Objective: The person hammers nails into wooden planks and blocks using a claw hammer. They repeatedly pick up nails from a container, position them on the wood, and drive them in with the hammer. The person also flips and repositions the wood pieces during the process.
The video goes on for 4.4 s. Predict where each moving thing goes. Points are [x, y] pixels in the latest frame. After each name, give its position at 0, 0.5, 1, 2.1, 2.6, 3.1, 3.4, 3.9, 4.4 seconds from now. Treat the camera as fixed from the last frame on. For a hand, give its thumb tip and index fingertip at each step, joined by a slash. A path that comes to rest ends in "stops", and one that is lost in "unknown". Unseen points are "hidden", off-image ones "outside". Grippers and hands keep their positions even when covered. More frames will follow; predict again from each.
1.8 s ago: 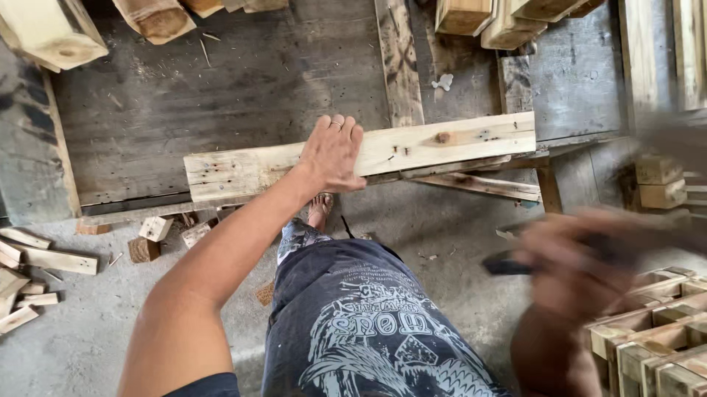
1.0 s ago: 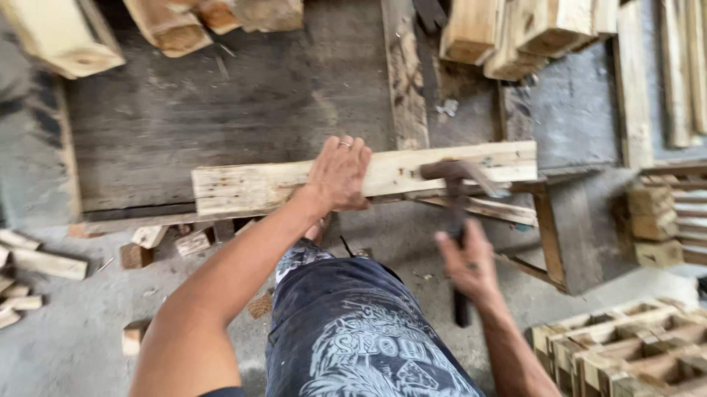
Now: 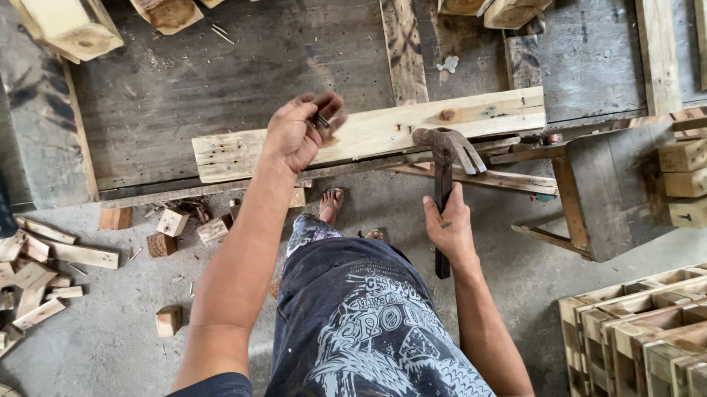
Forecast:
claw hammer: [443, 182] [443, 178] [440, 180] [443, 182] [441, 141] [676, 140] [437, 148] [430, 159] [451, 160]
single steel nail: [323, 120] [331, 115] [360, 113] [363, 113] [373, 116] [378, 118] [378, 118] hidden hidden
left hand: [308, 103]/[311, 94] [334, 119]/[339, 101] [332, 141]/[328, 130] [372, 114]/[369, 114] [379, 120]/[373, 120] [343, 154]/[331, 115] [340, 145]/[335, 122] [341, 154]/[337, 125] [343, 149]/[341, 116]
right hand: [430, 198]/[445, 197] [426, 193]/[436, 188] [422, 194]/[433, 194] [423, 195]/[432, 194] [425, 167]/[442, 159] [573, 135]/[576, 110] [427, 160]/[439, 155] [427, 172]/[438, 160] [441, 183]/[452, 174]

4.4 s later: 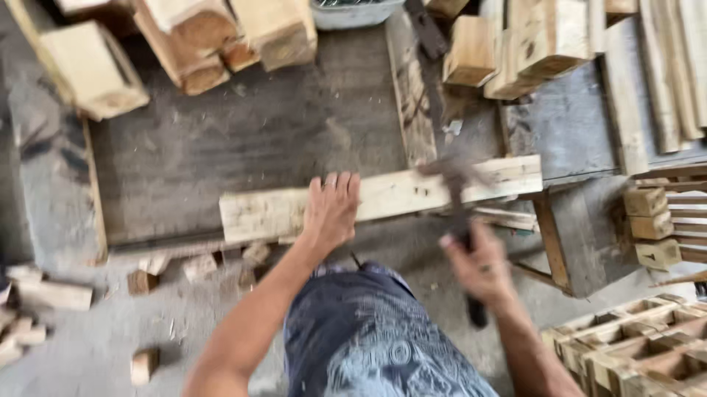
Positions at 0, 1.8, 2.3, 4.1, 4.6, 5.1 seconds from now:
claw hammer: [460, 218] [487, 251] hidden hidden hidden hidden
pale knotted plank with blocks attached: [382, 196] [371, 191] [449, 129] outside outside outside
left hand: [354, 203]/[354, 173] [320, 222]/[326, 174] [357, 196]/[323, 146] outside outside outside
right hand: [451, 240]/[460, 232] [462, 266]/[466, 260] [513, 263]/[511, 265] unknown

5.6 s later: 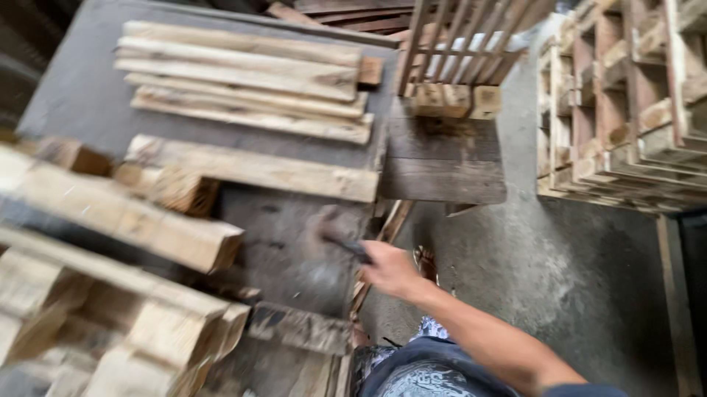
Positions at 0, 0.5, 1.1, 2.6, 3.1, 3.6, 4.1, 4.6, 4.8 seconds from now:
claw hammer: [351, 245] [294, 222] stops
weathered plank with a stained end: [254, 168] [254, 168] [254, 168] [254, 168] [254, 168] [254, 168] [254, 168] [238, 166] [236, 154]
rough-edged tan wooden block: [426, 99] [426, 99] [426, 109] outside outside outside hidden hidden hidden
tan wooden block with nail holes: [455, 100] [455, 100] [451, 111] outside stops
pale yellow wooden block: [485, 101] [485, 101] [478, 110] outside [300, 354] [305, 366] [290, 363] stops
left hand: [163, 366]/[128, 374] [424, 186]/[415, 181] [429, 92]/[415, 95] outside outside outside outside outside outside
right hand: [362, 269]/[363, 246] [473, 199]/[476, 192] [469, 106]/[478, 102] outside [335, 331]/[282, 315] [347, 333]/[295, 318] [347, 288]/[317, 243] [328, 197]/[319, 153] [329, 182]/[320, 155]

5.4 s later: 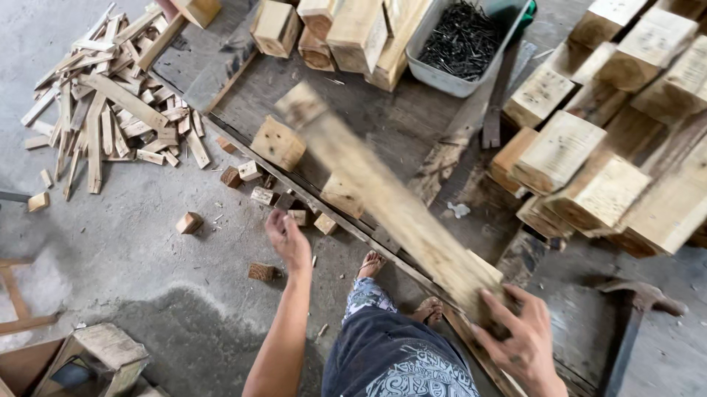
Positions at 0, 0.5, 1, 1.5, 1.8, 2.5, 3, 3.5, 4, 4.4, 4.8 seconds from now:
weathered plank with a stained end: [392, 210] [362, 201] [376, 219] [376, 219] [376, 219] [376, 219] [376, 219] [377, 218] [370, 214] stops
small bunch of dark nails: hidden hidden hidden [468, 44] [457, 38] [404, 205] [397, 263] [441, 233] [430, 222] stops
left hand: [291, 217]/[282, 209] [347, 146]/[344, 132] [473, 90]/[465, 78] [483, 45]/[478, 43] [477, 27]/[476, 34] [411, 200]/[424, 195] [404, 275]/[415, 270] [445, 234]/[436, 230] [431, 226]/[424, 222] stops
right hand: [478, 329]/[487, 296] [454, 303]/[462, 268] [476, 361]/[506, 367] [503, 364]/[519, 366] [501, 296]/[514, 291] [440, 223]/[438, 217] [411, 267]/[417, 266] [459, 315]/[517, 274] [462, 312]/[497, 265] [458, 310]/[495, 264] [457, 311]/[494, 266]

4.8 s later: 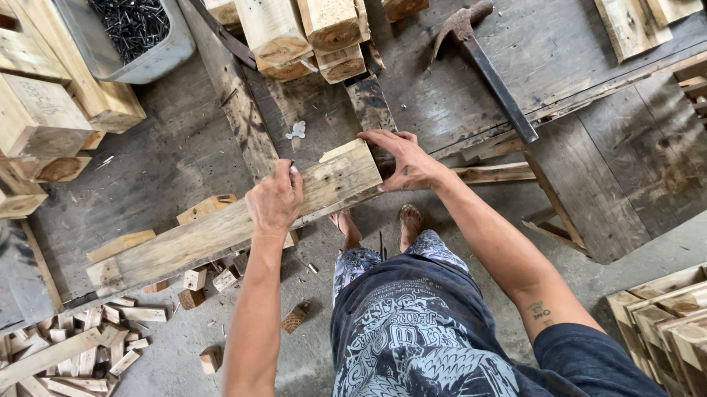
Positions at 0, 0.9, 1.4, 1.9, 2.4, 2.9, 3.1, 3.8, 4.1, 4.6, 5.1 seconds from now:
claw hammer: [488, 72] [488, 72] [488, 72] [488, 72] [483, 75] [444, 203] [427, 207] [425, 206] [453, 204] [466, 191] [458, 213]
small bunch of dark nails: [292, 167] [292, 168] [279, 180] [332, 180] [329, 181] [333, 183] [328, 185] [328, 185] [332, 186] [346, 180] [351, 178]
left hand: [293, 169]/[287, 171] [293, 171]/[287, 173] [285, 173]/[279, 173] [342, 174]/[338, 169] [346, 179]/[343, 171] [348, 177]/[345, 175] [344, 181]/[341, 177] [345, 180]/[339, 176] [349, 181]/[348, 178] [360, 174]/[357, 170] [363, 177]/[364, 169]
right hand: [381, 194]/[361, 134] [379, 204]/[361, 134] [365, 195]/[369, 177] [363, 197]/[370, 181] [475, 91]/[491, 73] [433, 223]/[434, 199] [413, 233]/[413, 209] [410, 230]/[410, 207] [440, 230]/[444, 204] [459, 223]/[470, 186] [450, 225]/[453, 192]

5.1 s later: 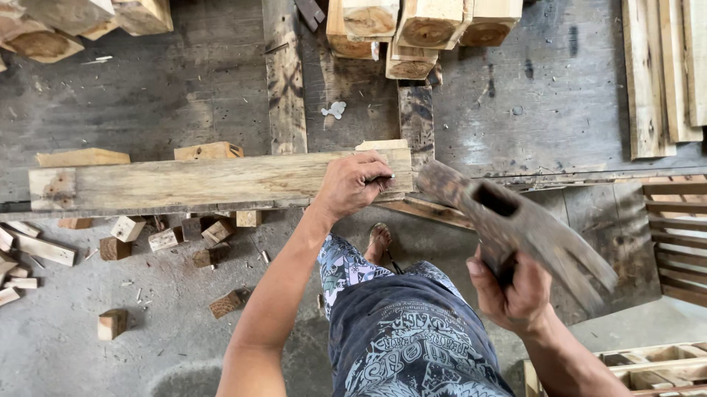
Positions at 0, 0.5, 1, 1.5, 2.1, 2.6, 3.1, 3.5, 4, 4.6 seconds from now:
claw hammer: [499, 248] [483, 220] [632, 286] [517, 174] [484, 183] [476, 197] [496, 187] [468, 201] [495, 188] [453, 201]
weathered plank with a stained end: [221, 182] [221, 182] [216, 178] [215, 175] [213, 176] [210, 175] stops
small bunch of dark nails: [373, 180] hidden hidden hidden hidden hidden hidden hidden hidden [309, 117]
left hand: [386, 183]/[391, 175] [378, 164]/[385, 151] [358, 142]/[342, 153] [357, 140]/[344, 151] [359, 141]/[344, 153] [359, 137]/[345, 149] [361, 136]/[345, 146] [363, 137]/[348, 144] [364, 137]/[347, 149] [323, 122]/[320, 108]
right hand: [467, 257]/[485, 227] [471, 243]/[489, 207] [556, 279]/[572, 258] [493, 199]/[496, 177] [486, 206]/[484, 181] [482, 224]/[491, 195] [494, 217]/[510, 212] [471, 216]/[483, 210] [481, 217]/[489, 211] [443, 221]/[451, 213]

